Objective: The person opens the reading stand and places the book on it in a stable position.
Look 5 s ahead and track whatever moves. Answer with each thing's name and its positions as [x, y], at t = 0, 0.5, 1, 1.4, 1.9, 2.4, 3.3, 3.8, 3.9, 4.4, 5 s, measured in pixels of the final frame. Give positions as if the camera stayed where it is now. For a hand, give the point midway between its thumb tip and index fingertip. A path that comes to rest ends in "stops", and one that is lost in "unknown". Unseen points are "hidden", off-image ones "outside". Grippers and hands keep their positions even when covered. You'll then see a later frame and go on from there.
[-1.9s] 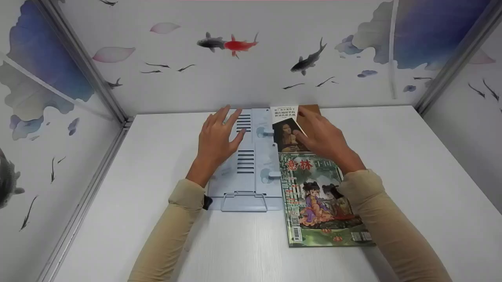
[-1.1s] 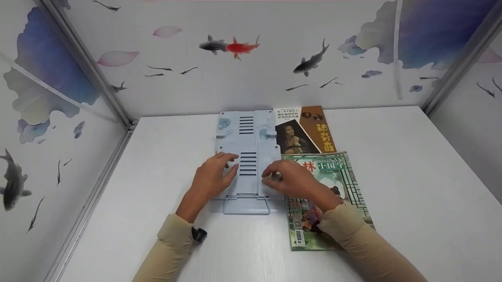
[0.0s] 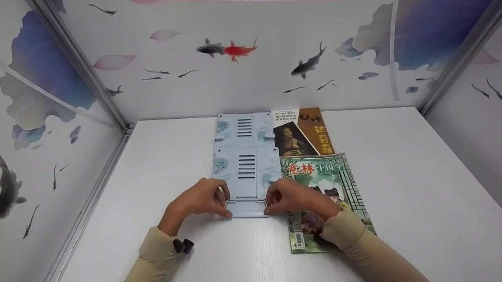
light blue folding reading stand: [247, 183] [247, 182] [246, 181] [246, 177] [246, 175] [246, 174] [246, 174] [246, 174] [246, 173] [246, 171] [245, 168]
left hand: [233, 208] [234, 208] [234, 209] [237, 203] [238, 201] [239, 199] [221, 166] [220, 164] [218, 164] [215, 160] [213, 157]
right hand: [271, 210] [271, 214] [271, 212] [271, 205] [270, 202] [270, 202] [281, 168] [281, 168] [281, 167] [283, 163] [285, 158]

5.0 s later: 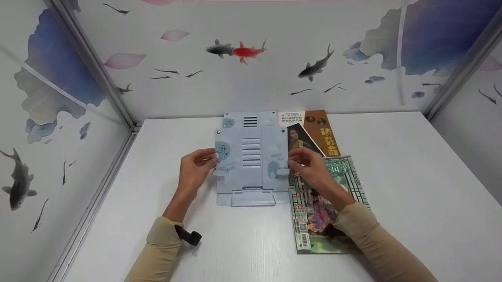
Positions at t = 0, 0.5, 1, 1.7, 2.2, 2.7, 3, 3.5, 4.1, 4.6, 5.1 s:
light blue folding reading stand: [252, 168] [251, 167] [251, 171] [252, 173] [250, 175] [249, 175] [248, 176] [249, 176] [248, 177] [248, 177] [253, 173]
left hand: [220, 156] [220, 153] [219, 152] [222, 150] [225, 141] [231, 132] [230, 132] [230, 133] [229, 132] [229, 131] [246, 125]
right hand: [291, 159] [292, 158] [293, 172] [283, 178] [277, 196] [265, 201] [260, 203] [282, 188] stops

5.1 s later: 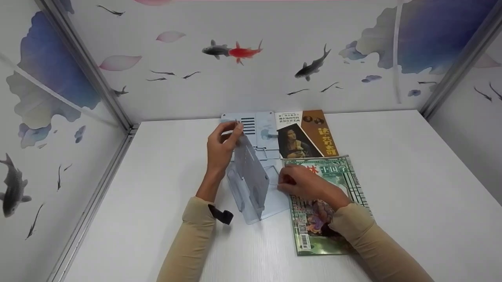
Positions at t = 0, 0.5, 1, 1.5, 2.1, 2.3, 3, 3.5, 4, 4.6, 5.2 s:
light blue folding reading stand: [251, 175] [260, 173] [260, 173] [260, 172] [260, 172] [260, 172] [260, 172] [256, 172] [254, 170] [250, 168] [243, 167]
left hand: [243, 126] [260, 128] [257, 133] [249, 142] [246, 149] [246, 149] [242, 154] [232, 160] [228, 167] [225, 174] [218, 174]
right hand: [282, 186] [278, 183] [282, 183] [277, 204] [271, 203] [270, 201] [277, 198] [282, 189] [291, 183] [289, 173] [283, 174]

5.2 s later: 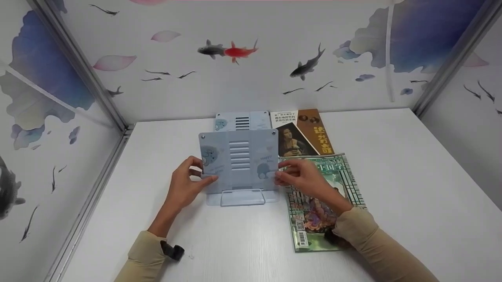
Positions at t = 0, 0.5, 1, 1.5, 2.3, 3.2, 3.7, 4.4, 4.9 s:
green illustrated magazine: [327, 200] [327, 200] [327, 200] [327, 200] [328, 201] [333, 201] [329, 189] [308, 158] [295, 145]
left hand: [215, 173] [217, 174] [216, 162] [267, 181] [298, 191] [303, 190] [300, 182] [278, 157] [261, 146]
right hand: [279, 172] [281, 172] [303, 166] [341, 177] [351, 191] [355, 191] [351, 183] [342, 154] [334, 147]

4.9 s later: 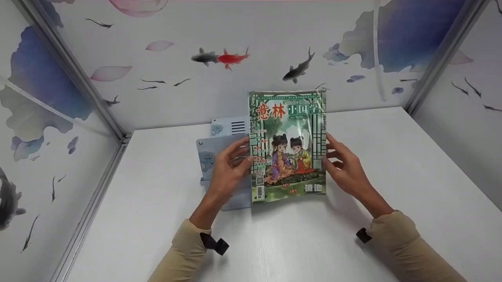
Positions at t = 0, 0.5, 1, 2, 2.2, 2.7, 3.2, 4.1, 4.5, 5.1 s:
light blue folding reading stand: [227, 170] [227, 170] [227, 170] [227, 170] [227, 170] [227, 170] [310, 164] [309, 165] [302, 168] [283, 171]
green illustrated magazine: [288, 146] [269, 132] [267, 130] [267, 130] [267, 131] [268, 132] [268, 135] [265, 139] [255, 143] [234, 145]
left hand: [255, 149] [232, 138] [232, 140] [232, 138] [233, 138] [234, 137] [232, 134] [233, 142] [223, 149] [204, 153]
right hand: [327, 147] [311, 137] [310, 141] [309, 138] [308, 133] [308, 130] [307, 141] [305, 156] [296, 155] [277, 150]

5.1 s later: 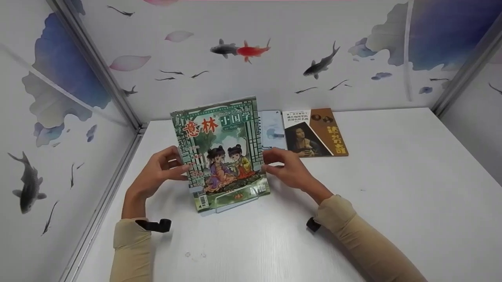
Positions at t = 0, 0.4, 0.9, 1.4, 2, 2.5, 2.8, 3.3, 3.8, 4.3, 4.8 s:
light blue folding reading stand: [235, 203] [226, 203] [215, 197] [216, 186] [214, 189] stops
light blue folding reading stand: [271, 131] [271, 131] [271, 131] [271, 131] [257, 135] [267, 139] [279, 141] [287, 156] [294, 162] stops
green illustrated magazine: [223, 157] [214, 156] [204, 151] [205, 143] stops
brown and white book with portrait cover: [315, 132] [315, 132] [315, 132] [315, 132] [315, 132] [326, 133] [335, 134] [342, 141] stops
left hand: [194, 163] [184, 164] [174, 159] [173, 137] [260, 158] [268, 169] [269, 169] [274, 175] [281, 188] stops
right hand: [265, 163] [257, 164] [246, 159] [246, 151] [267, 156] [283, 160] [295, 164] [309, 183] [314, 189] [319, 190] [321, 191]

